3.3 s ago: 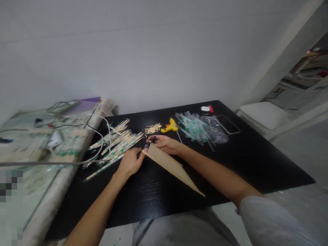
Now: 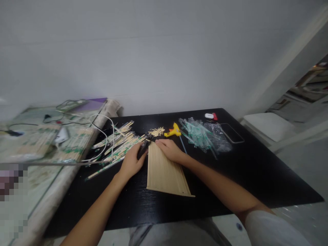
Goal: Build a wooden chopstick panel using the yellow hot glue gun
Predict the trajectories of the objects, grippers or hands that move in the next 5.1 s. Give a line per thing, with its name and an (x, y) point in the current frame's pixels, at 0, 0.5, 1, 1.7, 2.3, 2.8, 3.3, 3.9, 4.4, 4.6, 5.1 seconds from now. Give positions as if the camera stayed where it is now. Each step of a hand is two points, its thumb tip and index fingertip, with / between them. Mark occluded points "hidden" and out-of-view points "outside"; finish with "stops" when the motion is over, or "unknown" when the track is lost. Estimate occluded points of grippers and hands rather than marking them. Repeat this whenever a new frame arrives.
wooden chopstick panel: (166, 172) (169, 173) (168, 173) (168, 172) (166, 168) (166, 164) (162, 168) (162, 145) (162, 146) (163, 146) (162, 138)
black cutting pliers: (143, 147) (144, 148) (144, 148) (143, 149) (143, 148) (143, 147) (142, 144) (134, 146) (131, 142) (131, 142) (135, 142)
left hand: (146, 151)/(147, 144) (148, 152)/(147, 145) (148, 153)/(147, 150) (146, 152)/(143, 153) (144, 148)/(141, 157) (145, 148)/(141, 159) (142, 145)/(140, 157) (134, 140)/(139, 150) (137, 143)/(140, 148) (139, 144)/(141, 147) (145, 146)/(142, 152)
right hand: (156, 141)/(161, 149) (155, 142)/(162, 150) (155, 143)/(162, 150) (155, 142)/(160, 151) (155, 143)/(159, 153) (155, 144)/(159, 154) (155, 142)/(159, 152) (173, 124)/(174, 131) (172, 125)/(174, 132) (173, 126)/(174, 132) (173, 125)/(173, 128)

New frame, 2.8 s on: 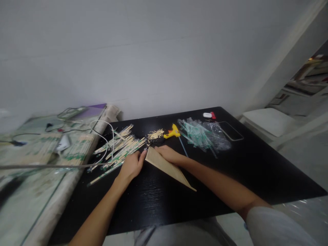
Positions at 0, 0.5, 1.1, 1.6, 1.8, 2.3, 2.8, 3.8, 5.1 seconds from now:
wooden chopstick panel: (167, 166) (163, 170) (162, 147) (162, 148) (162, 147) (161, 140) (156, 139) (168, 189) (173, 176)
black cutting pliers: (143, 150) (142, 147) (133, 150) (130, 146) (130, 146) (134, 145) (137, 149) (144, 155) (146, 152)
left hand: (145, 151)/(141, 162) (142, 148)/(140, 160) (133, 143)/(139, 153) (137, 146)/(139, 151) (139, 147)/(141, 150) (144, 149)/(142, 155) (142, 153)/(136, 163) (147, 159)/(139, 170) (147, 157)/(149, 154)
right hand: (154, 147)/(159, 156) (154, 145)/(159, 154) (171, 126)/(173, 132) (171, 127)/(173, 133) (171, 128)/(173, 133) (172, 127)/(172, 129) (169, 129)/(163, 122) (154, 158)/(156, 165) (162, 150)/(161, 155)

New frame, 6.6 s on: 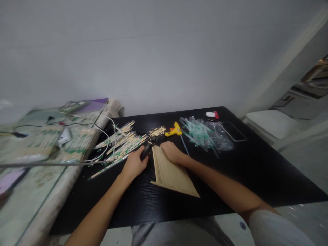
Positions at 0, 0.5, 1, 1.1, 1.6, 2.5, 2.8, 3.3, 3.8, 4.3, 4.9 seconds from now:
wooden chopstick panel: (172, 172) (171, 171) (172, 168) (172, 167) (173, 165) (173, 166) (172, 167) (171, 167) (167, 142) (169, 148) (170, 157)
black cutting pliers: (147, 150) (146, 149) (146, 149) (146, 149) (146, 148) (143, 147) (144, 146) (139, 144) (140, 141) (137, 142) (137, 142)
left hand: (147, 155)/(146, 156) (148, 151)/(144, 156) (148, 150)/(143, 160) (148, 149)/(143, 160) (148, 150)/(143, 160) (147, 148)/(142, 151) (147, 149)/(142, 149) (142, 146)/(141, 146) (146, 145)/(146, 152) stops
right hand: (163, 148)/(161, 153) (163, 148)/(161, 153) (163, 149)/(162, 154) (163, 149)/(162, 154) (163, 148)/(161, 153) (163, 147)/(162, 154) (163, 147)/(162, 154) (165, 141)/(165, 148) (174, 124)/(174, 130) (170, 137)/(171, 140) (152, 152)/(153, 158)

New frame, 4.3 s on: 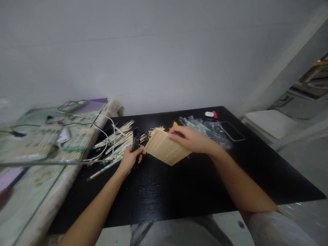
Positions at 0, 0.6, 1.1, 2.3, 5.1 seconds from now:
wooden chopstick panel: (167, 148) (169, 156) (166, 172) (171, 175) (152, 177)
black cutting pliers: (136, 141) (136, 142) (140, 146) (146, 148) hidden
left hand: (146, 146)/(144, 150) (146, 146)/(144, 152) (144, 148)/(143, 146) (147, 151)/(149, 142) unknown
right hand: (168, 136)/(169, 139) (151, 151)/(152, 157) (156, 140)/(163, 150) (155, 142)/(161, 151) (157, 151)/(153, 139)

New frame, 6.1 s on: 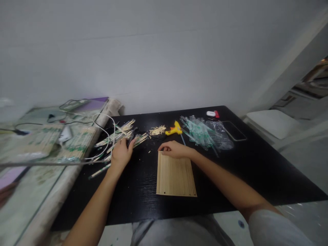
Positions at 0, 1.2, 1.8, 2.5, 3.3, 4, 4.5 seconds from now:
black cutting pliers: (130, 139) (136, 150) stops
left hand: (134, 140)/(129, 141) (149, 152)/(150, 153) (149, 153)/(150, 154) (142, 155)/(138, 164) (145, 153)/(152, 147) (150, 152)/(152, 143) (151, 151)/(153, 153)

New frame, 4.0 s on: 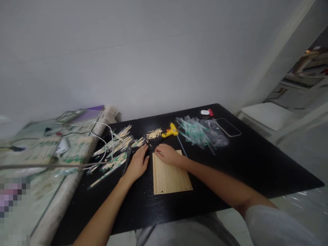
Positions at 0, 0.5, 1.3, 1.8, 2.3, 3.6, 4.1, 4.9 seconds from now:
left hand: (148, 156)/(150, 147) (148, 155)/(150, 157) (150, 157)/(153, 155) (150, 158)/(153, 157) (150, 157)/(152, 158) (149, 157)/(152, 158) (150, 157)/(152, 158) (150, 158)/(153, 155)

